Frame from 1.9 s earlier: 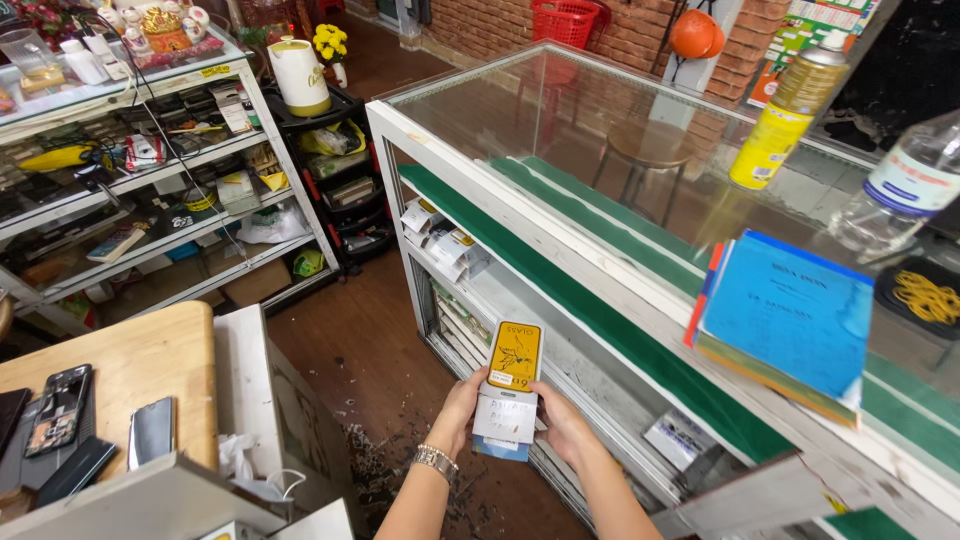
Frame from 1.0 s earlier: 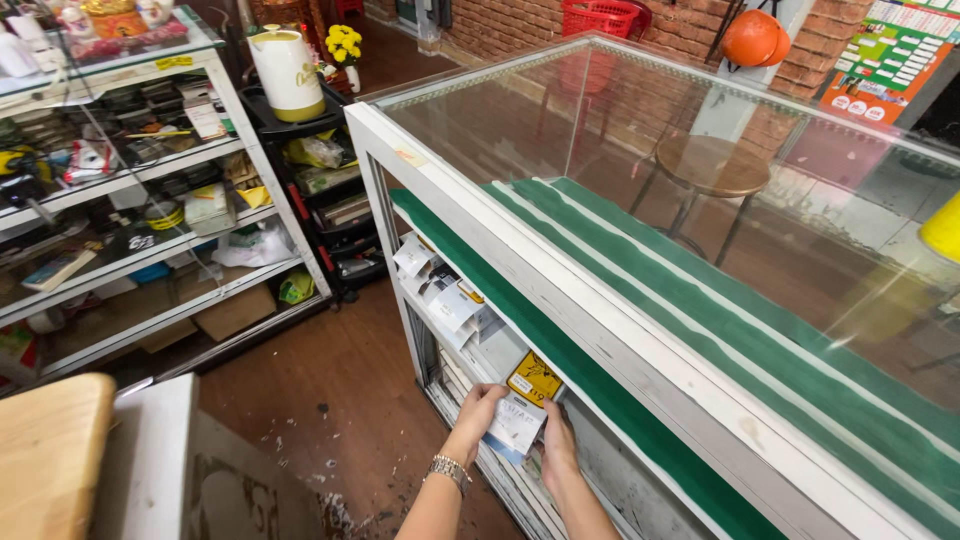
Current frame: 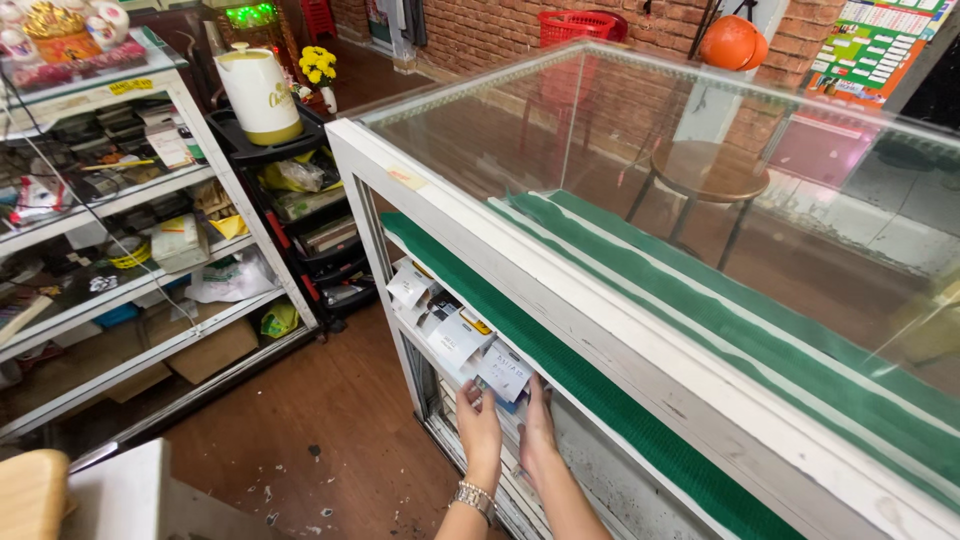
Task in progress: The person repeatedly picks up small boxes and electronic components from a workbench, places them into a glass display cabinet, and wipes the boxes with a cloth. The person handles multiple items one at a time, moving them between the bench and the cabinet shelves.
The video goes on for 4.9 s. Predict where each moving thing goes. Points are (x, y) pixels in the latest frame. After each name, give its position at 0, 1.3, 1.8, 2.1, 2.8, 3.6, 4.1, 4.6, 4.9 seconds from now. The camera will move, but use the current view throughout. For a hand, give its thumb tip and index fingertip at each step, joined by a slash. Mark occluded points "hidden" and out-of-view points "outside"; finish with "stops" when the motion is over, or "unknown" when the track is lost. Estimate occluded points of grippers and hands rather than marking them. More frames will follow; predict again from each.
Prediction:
left hand: (488, 390)/(472, 381) outside outside unknown
right hand: (538, 378)/(548, 386) outside outside unknown

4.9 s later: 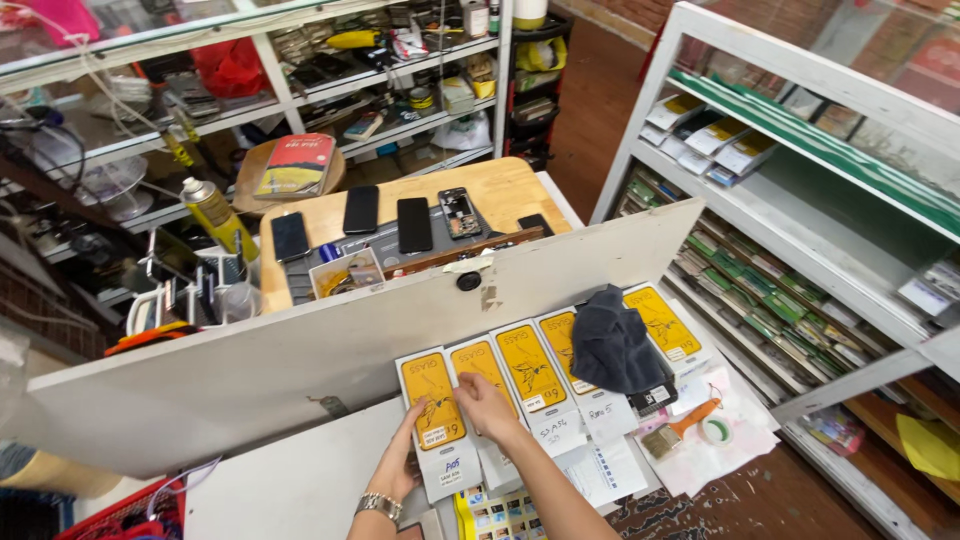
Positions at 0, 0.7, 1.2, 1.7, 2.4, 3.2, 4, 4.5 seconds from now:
stack of yellow-and-white screen protector packs marked A05: (437, 418) (416, 417) (400, 396) (587, 406) (927, 470) (857, 289) (772, 231) (735, 213)
left hand: (421, 402)/(442, 416) (404, 409)/(423, 415) (372, 384)/(405, 381) (577, 407)/(578, 398) (930, 455)/(912, 464) (862, 270)/(852, 288) (764, 219)/(763, 232) (730, 190)/(715, 200)
right hand: (457, 389)/(462, 374) (438, 389)/(446, 379) (411, 376)/(399, 390) (609, 393)/(577, 401) outside/(908, 462) (879, 290)/(842, 299) (790, 230)/(773, 242) (755, 209)/(747, 217)

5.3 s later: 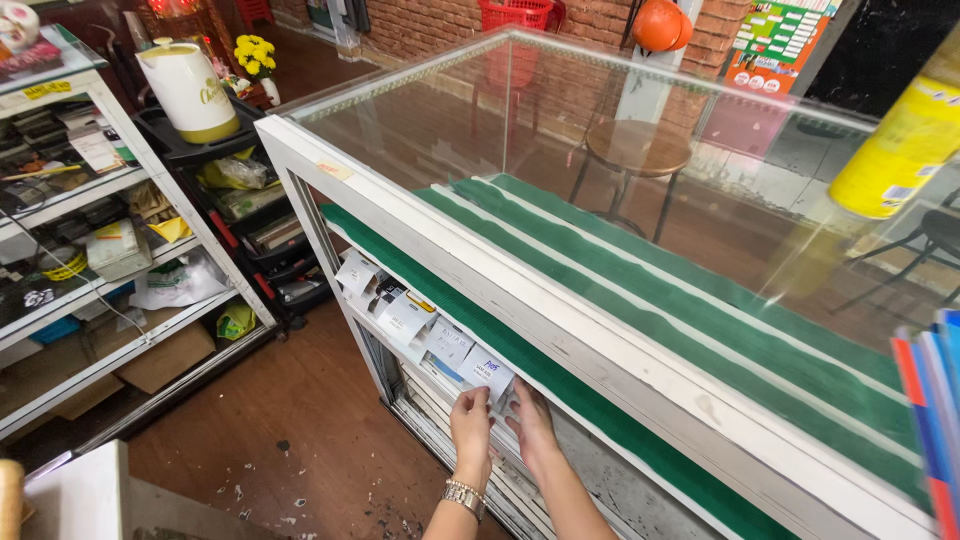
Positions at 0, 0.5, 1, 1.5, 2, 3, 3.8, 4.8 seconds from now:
left hand: (483, 390)/(489, 392) (489, 431)/(491, 426) outside outside unknown
right hand: (518, 381)/(517, 379) (511, 431)/(501, 413) outside/(498, 519) outside unknown

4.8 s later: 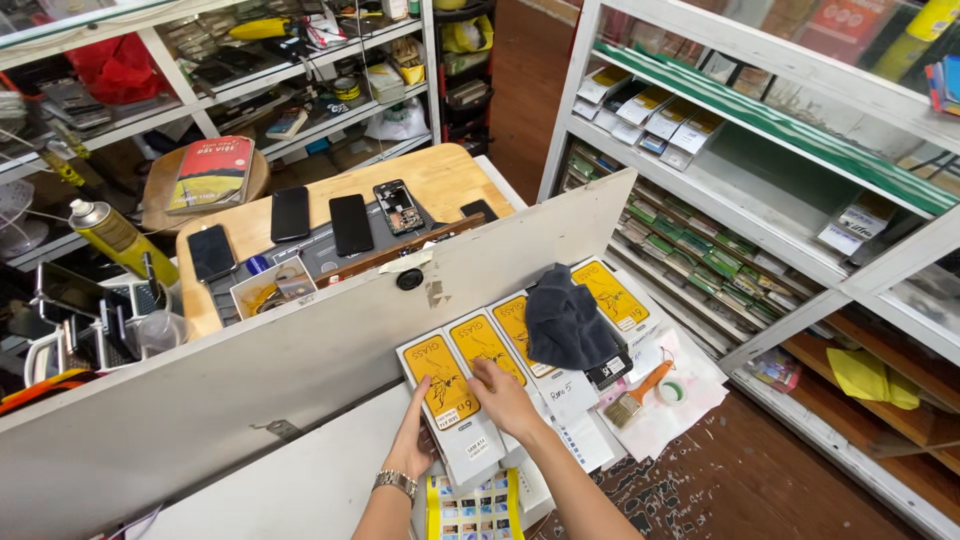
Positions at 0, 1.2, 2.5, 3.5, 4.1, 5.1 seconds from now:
stack of yellow-and-white screen protector packs marked SAM A15: (450, 402) (415, 414) (904, 487) (814, 252) (753, 210) (705, 182)
left hand: (424, 380)/(447, 396) (379, 404)/(412, 398) (853, 432)/(868, 443) (791, 238)/(795, 256) (736, 197)/(745, 211) (694, 180)/(672, 176)
right hand: (470, 381)/(475, 362) (430, 399)/(412, 414) (936, 474)/(859, 467) (827, 250)/(790, 263) (757, 216)/(735, 229) (717, 187)/(709, 194)

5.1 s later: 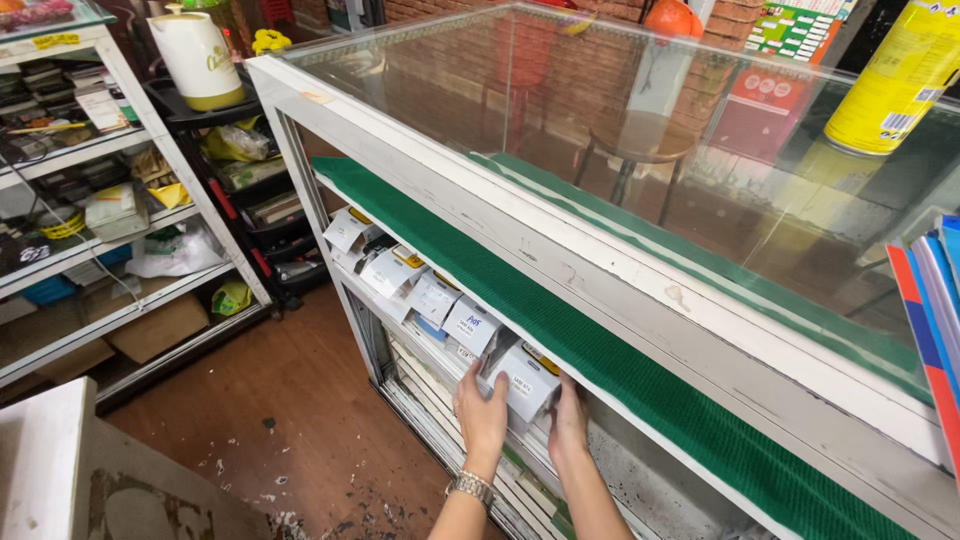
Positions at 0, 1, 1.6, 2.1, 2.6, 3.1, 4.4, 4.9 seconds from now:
stack of yellow-and-white screen protector packs marked SAM A15: (525, 380) (511, 346) stops
left hand: (504, 374)/(474, 359) (505, 421)/(509, 407) outside outside unknown
right hand: (565, 371)/(565, 372) (529, 398)/(507, 407) outside/(451, 536) outside unknown

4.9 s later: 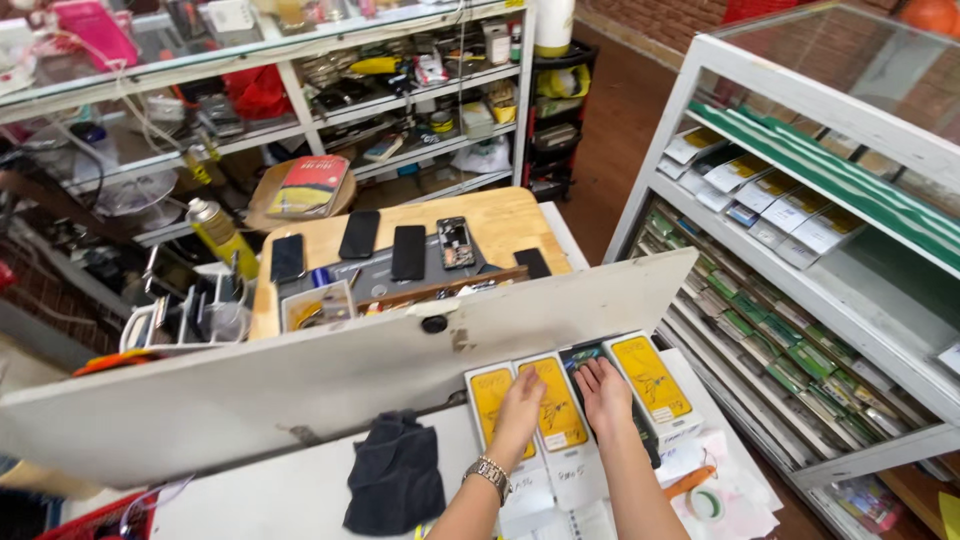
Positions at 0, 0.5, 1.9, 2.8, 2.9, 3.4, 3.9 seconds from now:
stack of yellow-and-white screen protector packs marked SS A14: (502, 428) (502, 428) (502, 428) (493, 439) (491, 439) (463, 445) (458, 456)
thin black stick tool: hidden (574, 325) outside outside outside hidden hidden
left hand: (543, 383)/(532, 367) (545, 354)/(545, 351) (454, 436)/(454, 447) (477, 442)/(488, 455) (476, 438)/(490, 458) (448, 429)/(482, 443) (430, 440)/(459, 454)
right hand: (606, 362)/(598, 357) (571, 333)/(570, 335) (515, 415)/(520, 416) (519, 442)/(523, 428) (517, 440)/(523, 428) (492, 443)/(476, 451) (480, 457)/(467, 464)

